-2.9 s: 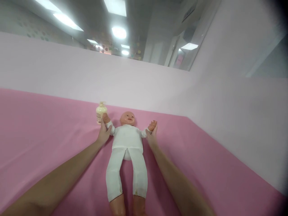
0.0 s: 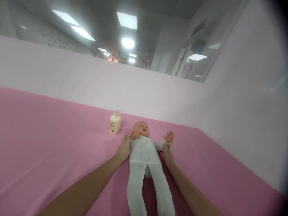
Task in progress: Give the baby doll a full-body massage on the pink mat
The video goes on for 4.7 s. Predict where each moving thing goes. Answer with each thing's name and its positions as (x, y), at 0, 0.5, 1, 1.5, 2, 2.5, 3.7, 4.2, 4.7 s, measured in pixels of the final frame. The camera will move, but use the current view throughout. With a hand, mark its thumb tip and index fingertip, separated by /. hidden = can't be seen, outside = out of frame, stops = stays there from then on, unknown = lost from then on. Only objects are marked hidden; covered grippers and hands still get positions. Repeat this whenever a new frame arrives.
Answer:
left hand: (131, 141)/(132, 132) (122, 135)/(116, 130) (129, 140)/(130, 132) (131, 142)/(131, 134) (123, 137)/(119, 132) (129, 141)/(132, 132) (132, 141)/(134, 133) (121, 133)/(118, 131) (128, 138)/(120, 130)
right hand: (165, 142)/(172, 137) (168, 145)/(176, 143) (160, 145)/(162, 136) (158, 145)/(160, 137) (168, 144)/(173, 142) (166, 144)/(169, 136) (158, 146)/(157, 137) (168, 143)/(173, 141) (163, 144)/(172, 137)

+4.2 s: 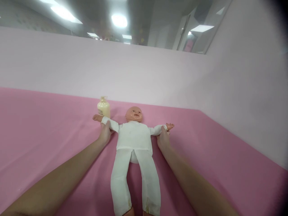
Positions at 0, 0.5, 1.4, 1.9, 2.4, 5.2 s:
left hand: (109, 119)/(107, 118) (118, 124)/(109, 117) (121, 129)/(124, 121) (116, 122)/(109, 119) (119, 124)/(107, 117) (111, 119)/(112, 114)
right hand: (162, 126)/(169, 123) (156, 127)/(166, 119) (151, 133)/(144, 125) (155, 127)/(162, 122) (154, 127)/(165, 122) (158, 124)/(158, 116)

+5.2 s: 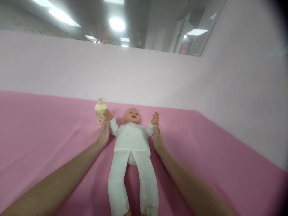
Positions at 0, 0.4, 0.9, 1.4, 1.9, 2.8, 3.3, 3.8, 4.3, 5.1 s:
left hand: (108, 121)/(109, 116) (120, 127)/(123, 123) (121, 130)/(122, 126) (122, 131)/(122, 127) (121, 128)/(123, 127) (120, 127)/(123, 126) (122, 130)/(122, 124) (121, 130)/(121, 125) (122, 131)/(123, 126) (121, 129)/(123, 123)
right hand: (155, 125)/(156, 117) (146, 129)/(142, 123) (143, 130)/(141, 124) (142, 131)/(141, 126) (144, 130)/(141, 123) (143, 131)/(141, 123) (142, 131)/(141, 124) (141, 133)/(141, 126) (140, 134)/(139, 128) (143, 131)/(142, 123)

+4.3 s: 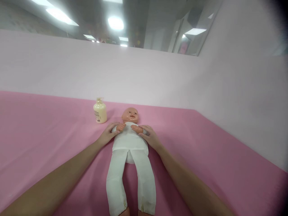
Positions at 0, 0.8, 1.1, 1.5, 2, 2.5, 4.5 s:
left hand: (120, 130)/(121, 125) (120, 128)/(121, 122) (115, 123)/(115, 122) (114, 124)/(108, 121) (116, 125)/(112, 120) (117, 131)/(123, 122) (114, 129)/(117, 118)
right hand: (139, 133)/(138, 127) (142, 130)/(141, 122) (146, 128)/(149, 120) unknown

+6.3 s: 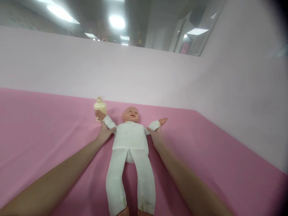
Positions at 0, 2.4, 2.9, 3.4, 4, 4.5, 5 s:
left hand: (116, 127)/(108, 119) (116, 126)/(111, 121) (115, 130)/(120, 122) (115, 131)/(122, 122) (115, 126)/(111, 119) stops

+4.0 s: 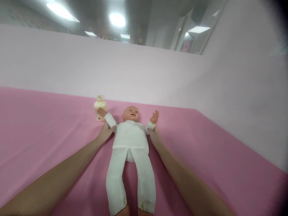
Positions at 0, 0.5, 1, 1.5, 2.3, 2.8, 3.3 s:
left hand: (115, 125)/(111, 118) (116, 124)/(109, 118) (115, 126)/(110, 117) (114, 131)/(122, 121) (116, 127)/(115, 120) (113, 121)/(110, 119) (116, 126)/(115, 119)

